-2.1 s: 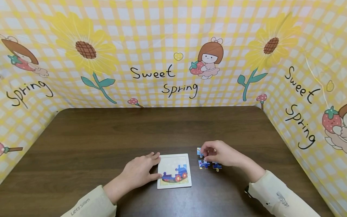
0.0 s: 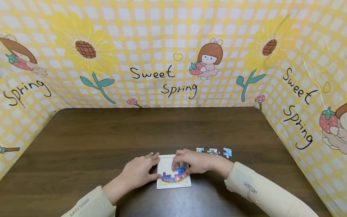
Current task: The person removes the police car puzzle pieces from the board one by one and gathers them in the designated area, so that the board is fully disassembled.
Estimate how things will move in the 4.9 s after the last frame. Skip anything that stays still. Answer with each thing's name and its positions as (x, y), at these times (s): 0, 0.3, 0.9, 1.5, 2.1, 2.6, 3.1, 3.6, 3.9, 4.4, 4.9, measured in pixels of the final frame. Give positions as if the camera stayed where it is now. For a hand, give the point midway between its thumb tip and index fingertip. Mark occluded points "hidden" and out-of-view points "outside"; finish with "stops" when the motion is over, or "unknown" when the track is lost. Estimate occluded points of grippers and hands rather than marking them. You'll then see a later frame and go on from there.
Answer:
blue puzzle piece with car rear window: (181, 170) (180, 169) (184, 161) (206, 157) (221, 159) (230, 164) stops
right hand: (172, 172) (173, 169) (178, 159) (198, 154) (214, 156) (221, 161) (224, 159) (208, 154) (190, 154) (169, 163) (162, 171)

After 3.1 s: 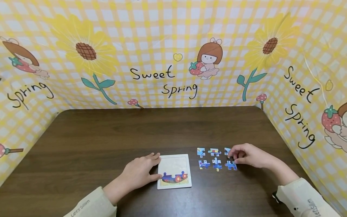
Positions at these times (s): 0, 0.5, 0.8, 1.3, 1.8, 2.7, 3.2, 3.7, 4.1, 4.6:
right hand: (225, 159) (209, 154) (191, 154) (169, 163) (162, 171) (164, 174) (163, 174) (162, 173) (161, 173) (163, 168)

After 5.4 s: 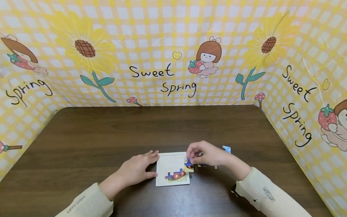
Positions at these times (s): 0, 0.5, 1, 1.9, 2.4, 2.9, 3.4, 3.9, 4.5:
corner puzzle piece with car hood: (189, 166) (199, 170) (204, 177) stops
right hand: (183, 160) (193, 164) (198, 170) (181, 166) (171, 172) (172, 174) (171, 173) (169, 174) (171, 170)

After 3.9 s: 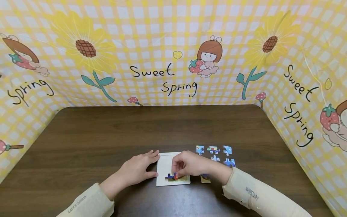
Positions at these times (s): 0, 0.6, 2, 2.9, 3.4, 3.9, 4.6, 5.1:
edge puzzle piece with red wheel: (173, 177) (175, 174) (215, 169) (219, 176) stops
right hand: (169, 174) (171, 169) (211, 166) (216, 169) (203, 164) (184, 164) (177, 169) (177, 170)

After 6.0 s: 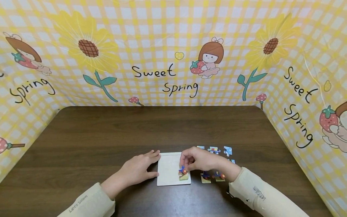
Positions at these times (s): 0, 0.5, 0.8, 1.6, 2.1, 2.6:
corner puzzle piece with red wheel: (183, 172) (195, 166) (206, 164) (231, 169) (235, 173) hidden
right hand: (178, 167) (190, 162) (201, 160) (224, 163) (228, 168) unknown

